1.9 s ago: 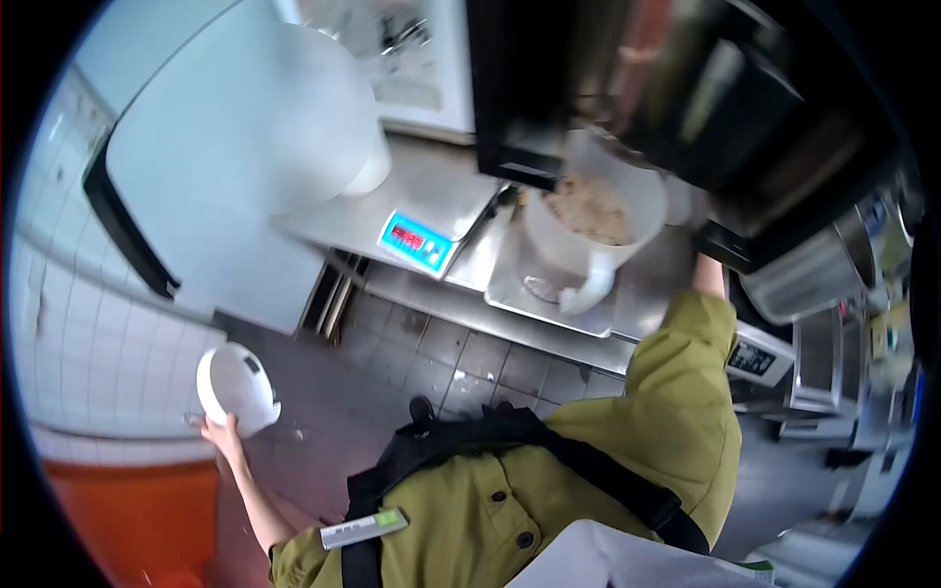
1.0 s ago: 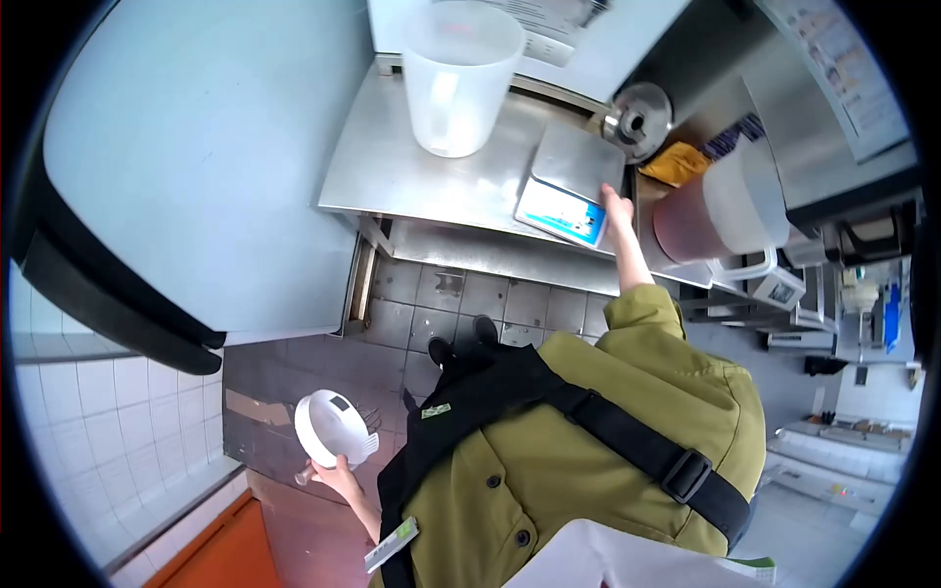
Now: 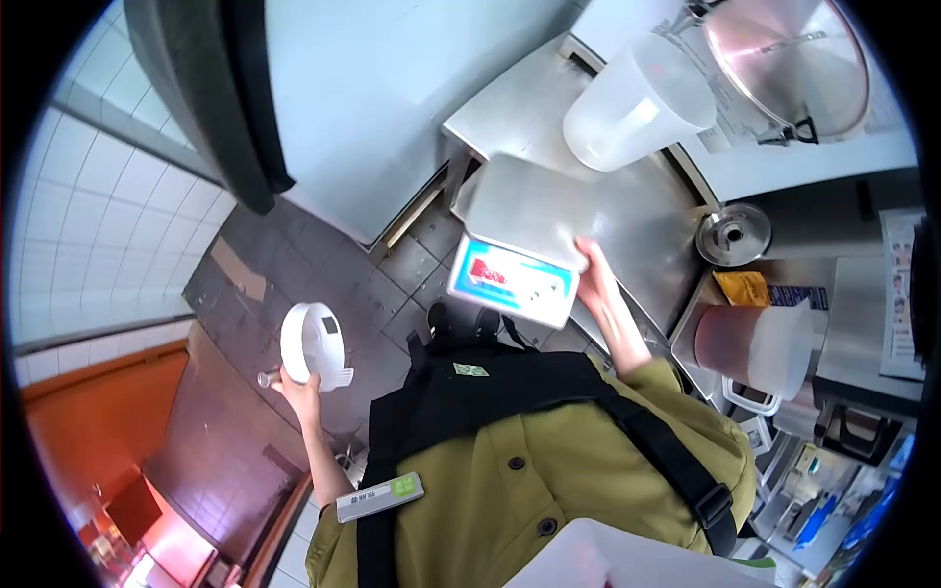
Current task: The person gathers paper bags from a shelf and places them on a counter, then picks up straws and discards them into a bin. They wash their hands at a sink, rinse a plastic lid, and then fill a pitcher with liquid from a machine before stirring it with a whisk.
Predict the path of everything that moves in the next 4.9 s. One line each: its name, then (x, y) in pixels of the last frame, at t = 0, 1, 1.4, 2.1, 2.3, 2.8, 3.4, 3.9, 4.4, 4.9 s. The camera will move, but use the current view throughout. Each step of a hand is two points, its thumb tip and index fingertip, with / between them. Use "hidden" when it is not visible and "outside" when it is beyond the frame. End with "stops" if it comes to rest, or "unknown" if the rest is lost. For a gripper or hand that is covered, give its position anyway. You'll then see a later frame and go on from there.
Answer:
digital scale with blue display panel: (523, 238) (494, 110) stops
white plastic pitcher lid: (313, 347) (330, 319) (364, 262) (678, 68) (675, 80) stops
large metal whisk: (272, 379) (284, 341) (299, 335) (322, 303) (340, 289) (398, 255) (560, 315) (634, 382) (448, 234) (449, 353)
left hand: (314, 379)/(289, 360) (330, 357)/(300, 327) (301, 327)/(277, 299) (320, 296)/(313, 278) (346, 286)/(342, 266) (413, 262)/(422, 249) (565, 267)/(564, 221) (715, 392)/(710, 343) (491, 249)/(474, 229) (512, 274)/(510, 259)
right hand: (582, 238)/(571, 234) (424, 222)/(422, 184) (377, 278)/(361, 250) (654, 105)/(695, 76) (676, 131)/(723, 111) (766, 412)/(762, 416) (769, 402)/(758, 400) stops

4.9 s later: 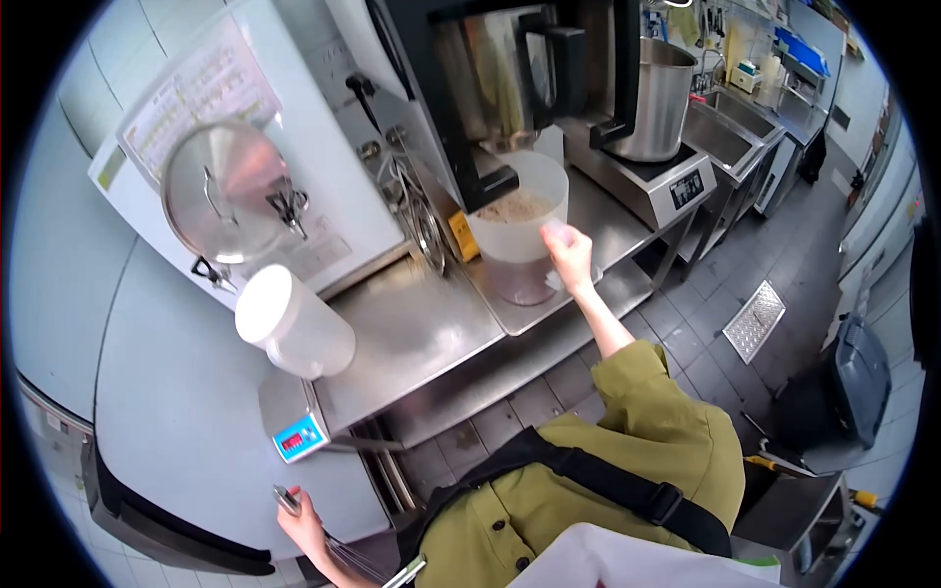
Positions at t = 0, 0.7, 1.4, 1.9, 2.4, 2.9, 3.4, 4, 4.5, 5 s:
large metal whisk: (335, 544) (323, 542) (325, 537) (320, 528) (320, 534) (320, 532) (329, 542) (321, 554) (312, 530) (311, 477)
left hand: (302, 495)/(298, 490) (286, 503)/(279, 497) (293, 505)/(285, 495) (289, 499)/(282, 490) (284, 502)/(277, 494) (287, 501)/(282, 495) (290, 516)/(282, 509) (297, 529)/(292, 524) (279, 495)/(270, 487) (280, 413)/(273, 402)

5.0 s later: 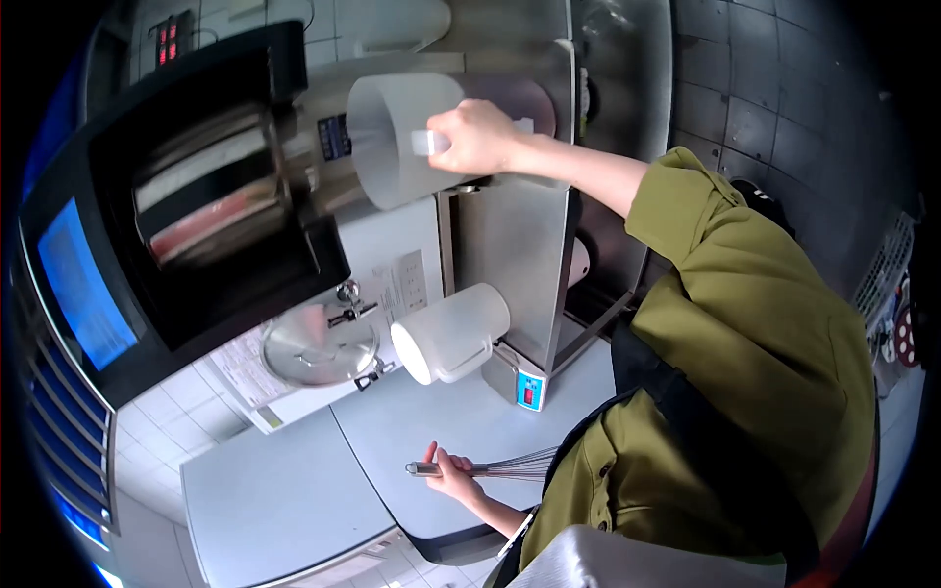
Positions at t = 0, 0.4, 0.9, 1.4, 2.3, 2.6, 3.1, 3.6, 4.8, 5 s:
large metal whisk: (493, 469) (500, 441) (523, 458) (546, 475) (547, 465) (545, 461) (542, 458) hidden (550, 459) (551, 459)
translucent pitcher of brown tea: (434, 135) (425, 131) (399, 143) (401, 161) stops
left hand: (440, 451)/(435, 445) (442, 427)/(437, 421) (469, 451)/(466, 447) (506, 473)/(503, 470) (508, 460)/(507, 459) (505, 456)/(504, 454) (505, 450)/(504, 449) unknown

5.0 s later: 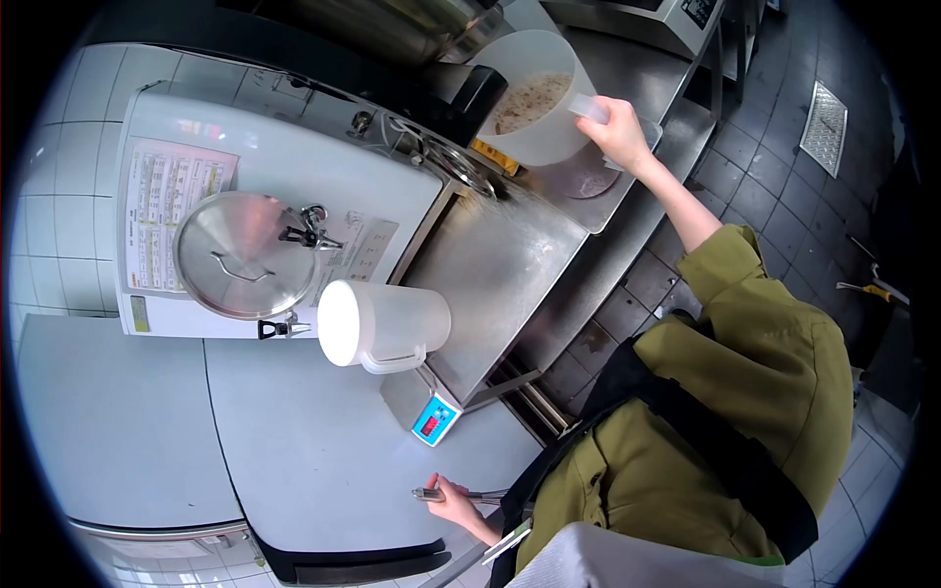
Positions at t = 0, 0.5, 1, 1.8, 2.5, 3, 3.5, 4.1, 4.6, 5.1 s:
large metal whisk: (475, 496) (478, 495) (480, 498) (483, 504) (275, 519) (274, 330) (345, 286) (355, 263) (346, 278) (360, 261)
translucent pitcher of brown tea: (538, 112) (539, 112) (540, 115) (543, 115) (488, 239) (450, 269) stops
right hand: (582, 121)/(586, 116) (580, 121)/(585, 116) (581, 121)/(587, 117) (581, 122)/(584, 117) (527, 228)/(534, 227) (484, 282)/(490, 277) stops

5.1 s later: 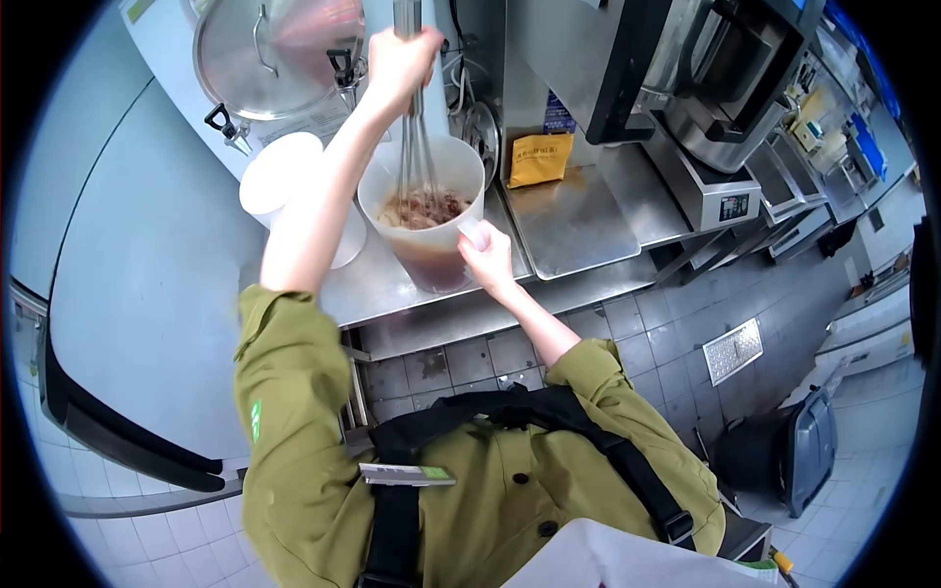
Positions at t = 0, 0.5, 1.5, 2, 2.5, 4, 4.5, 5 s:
white plastic pitcher lid: (279, 173) (279, 173) (279, 173) (279, 173) (279, 173) (207, 186) (246, 244) (237, 244)
large metal whisk: (413, 129) (416, 128) (397, 137) (412, 134) (393, 137) (389, 133) (390, 128) (401, 140)
left hand: (430, 34)/(429, 36) (394, 31)/(386, 24) (373, 47)/(368, 41) (393, 24)/(391, 17) (399, 50)/(395, 48) (195, 198)/(203, 179) (215, 246)/(236, 229) (213, 274)/(232, 242)
right hand: (460, 242)/(469, 242) (571, 223)/(588, 202) unknown

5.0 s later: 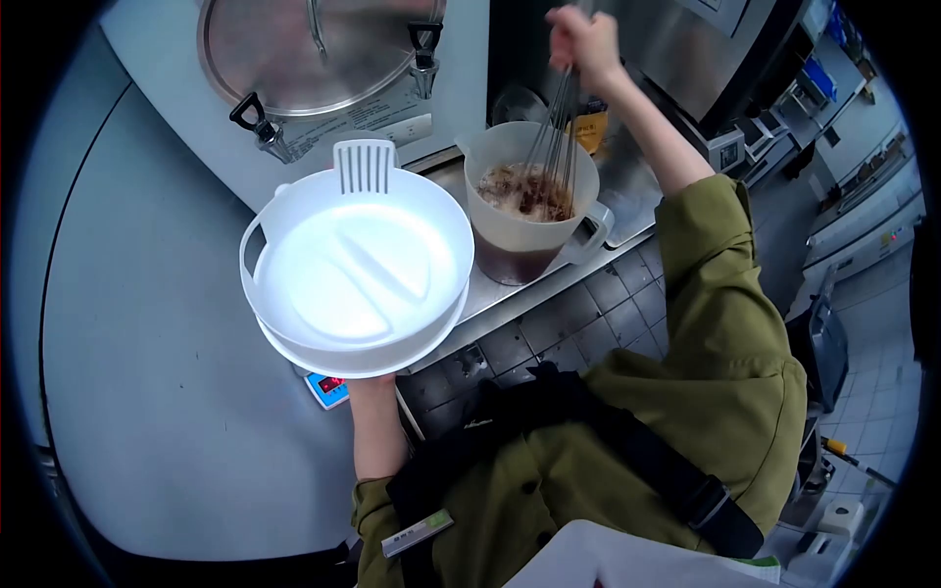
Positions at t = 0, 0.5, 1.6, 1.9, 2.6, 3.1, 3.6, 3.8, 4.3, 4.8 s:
white plastic pitcher lid: (357, 269) (389, 227) (537, 116) (546, 152) (540, 160) (485, 147) (537, 142) (531, 152) (542, 159) (542, 159)
large metal whisk: (559, 125) (623, 97) (784, 214) (767, 254) (761, 247) (754, 243) (749, 242) (750, 244) (754, 248) (785, 260)
left hand: (328, 321)/(343, 270) (372, 267)/(373, 233) (539, 131)/(530, 95) (554, 148)/(548, 130) (554, 134)/(527, 116) (472, 167)/(436, 155) (518, 147)/(483, 121) (509, 156)/(477, 132) (578, 199)/(536, 193) (736, 172)/(730, 145)
right hand: (559, 15)/(570, 40) outside (860, 237)/(850, 247) (859, 299)/(851, 308) (851, 304)/(845, 313) (849, 294)/(843, 304) (847, 286)/(841, 298) (847, 289)/(841, 299) (848, 294)/(841, 305) (853, 318)/(845, 325)

